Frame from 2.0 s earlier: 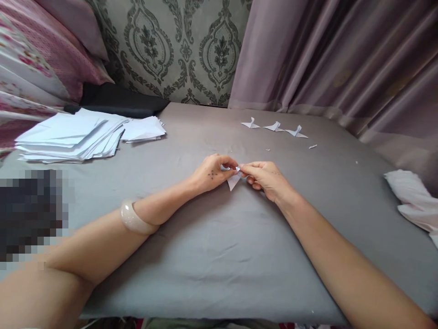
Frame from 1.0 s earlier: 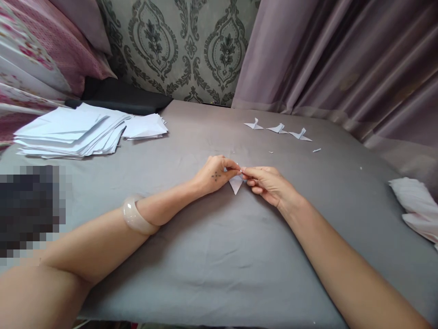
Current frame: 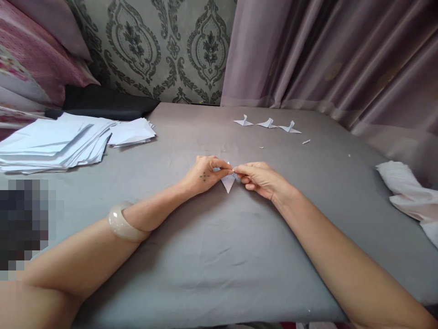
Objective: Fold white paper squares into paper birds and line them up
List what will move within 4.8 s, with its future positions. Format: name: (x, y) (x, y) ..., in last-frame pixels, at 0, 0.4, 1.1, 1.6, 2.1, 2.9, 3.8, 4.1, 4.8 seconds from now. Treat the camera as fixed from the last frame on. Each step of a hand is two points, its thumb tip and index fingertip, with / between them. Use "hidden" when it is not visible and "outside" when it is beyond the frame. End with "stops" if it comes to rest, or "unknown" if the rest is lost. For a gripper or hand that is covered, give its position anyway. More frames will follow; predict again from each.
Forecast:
white paper bird: (229, 180) (229, 179) (228, 177) (227, 175) (226, 176) (216, 158) (209, 165) stops
left hand: (232, 171)/(235, 172) (232, 170)/(235, 172) (233, 165)/(233, 168) (231, 167)/(232, 163) (219, 173)/(224, 164) (211, 153)/(211, 155) (210, 155)/(206, 164) (214, 155)/(210, 159) (211, 141)/(211, 153)
right hand: (232, 172)/(239, 174) (233, 172)/(240, 174) (231, 175)/(233, 179) (230, 177)/(233, 179) (231, 179)/(233, 184) (221, 164)/(220, 169) (219, 170)/(219, 175) stops

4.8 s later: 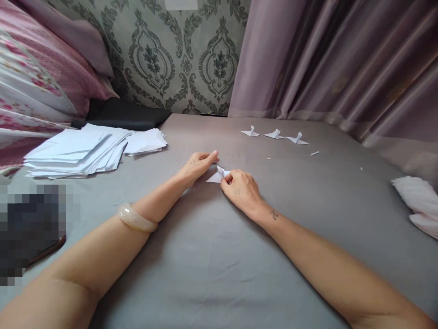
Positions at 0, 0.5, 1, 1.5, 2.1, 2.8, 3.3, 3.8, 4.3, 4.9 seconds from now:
white paper bird: (219, 175) (226, 137) (228, 128) stops
white paper square: (145, 140) (145, 140) (145, 140) (145, 140) (145, 140) (145, 140) (145, 140) (145, 140) (145, 140) (159, 139)
left hand: (220, 152)/(219, 163) (216, 154)/(214, 158) (215, 159)/(217, 160) (215, 160)/(216, 160) (216, 161)/(217, 161) (216, 161)/(217, 162) (208, 159)/(209, 158) (194, 153)/(194, 153) (122, 133)/(120, 132) (167, 149)/(157, 140)
right hand: (227, 182)/(225, 186) (233, 139)/(231, 141) (227, 132)/(233, 130) unknown

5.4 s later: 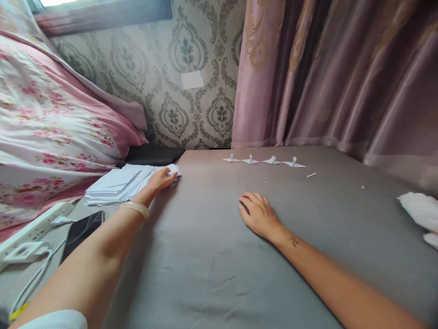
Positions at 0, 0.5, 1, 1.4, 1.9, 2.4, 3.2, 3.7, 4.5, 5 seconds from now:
white paper square: (173, 170) (197, 183) (231, 201) (231, 206) (233, 203) (233, 204) (232, 204) (240, 201) (236, 208) (237, 203)
right hand: (242, 206)/(239, 201) (244, 206)/(240, 197) (249, 209)/(237, 204) (242, 213)/(239, 215) (244, 206)/(251, 213) (245, 206)/(246, 207) (259, 215)/(244, 212) (257, 205)/(248, 203) (243, 215)/(238, 216) (242, 206)/(245, 214)

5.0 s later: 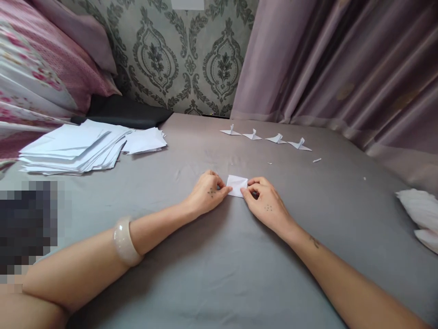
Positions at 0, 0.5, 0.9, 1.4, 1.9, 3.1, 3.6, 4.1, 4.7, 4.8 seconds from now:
left hand: (230, 188)/(224, 194) (228, 186)/(224, 194) (228, 187)/(227, 188) (225, 197)/(228, 201) (227, 192)/(227, 194) (226, 187)/(220, 192) (221, 187)/(219, 188) (219, 188)/(220, 187) (216, 193)/(225, 193) (218, 195)/(226, 196)
right hand: (243, 189)/(245, 199) (241, 190)/(245, 199) (242, 190)/(245, 191) (249, 195)/(236, 188) (247, 197)/(238, 188) (240, 188)/(243, 194) (242, 189)/(242, 190) (246, 192)/(244, 194) (252, 191)/(245, 191) (248, 190)/(244, 190)

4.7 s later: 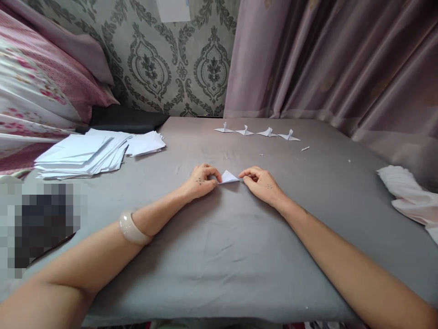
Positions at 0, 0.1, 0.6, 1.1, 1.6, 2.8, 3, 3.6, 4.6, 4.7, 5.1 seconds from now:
left hand: (214, 183)/(221, 183) (215, 184)/(223, 185) (226, 183)/(228, 179) (229, 171)/(226, 172) (228, 172)/(227, 167) (226, 172)/(226, 166) (227, 172)/(226, 167) (237, 185)/(237, 170) (226, 169)/(223, 167) (225, 171)/(221, 167) (216, 176)/(210, 158)
right hand: (245, 179)/(239, 179) (242, 178)/(238, 179) (238, 181)/(239, 182) (236, 179)/(236, 169) (240, 174)/(235, 169) (238, 178)/(235, 175) (238, 179)/(233, 174) (238, 179)/(238, 180) (243, 176)/(248, 161) (243, 177)/(244, 168) (243, 180)/(235, 182)

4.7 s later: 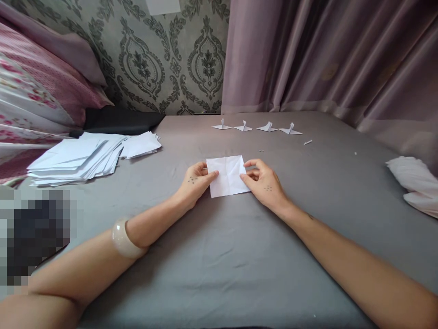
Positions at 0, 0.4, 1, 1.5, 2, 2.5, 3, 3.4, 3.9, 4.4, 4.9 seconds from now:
white paper square: (228, 175) (223, 177) (225, 174) (226, 172) (228, 172) (230, 172) (229, 171) (227, 171) (227, 171) (227, 171) (243, 170)
left hand: (223, 171)/(218, 167) (214, 176)/(207, 157) (224, 191)/(231, 192) (230, 181)/(224, 185) (227, 180)/(226, 182) (228, 179)/(226, 182) (229, 180)/(226, 181) (224, 180)/(222, 181) (222, 175)/(220, 181) (222, 183)/(222, 183) (228, 185)/(228, 181)
right hand: (242, 176)/(243, 167) (242, 180)/(234, 181) (244, 190)/(235, 191) (243, 185)/(241, 189) (242, 183)/(243, 187) (246, 183)/(249, 188) (245, 179)/(237, 178) (243, 187)/(231, 190) (236, 193)/(226, 184) (239, 186)/(233, 187) (248, 183)/(239, 187)

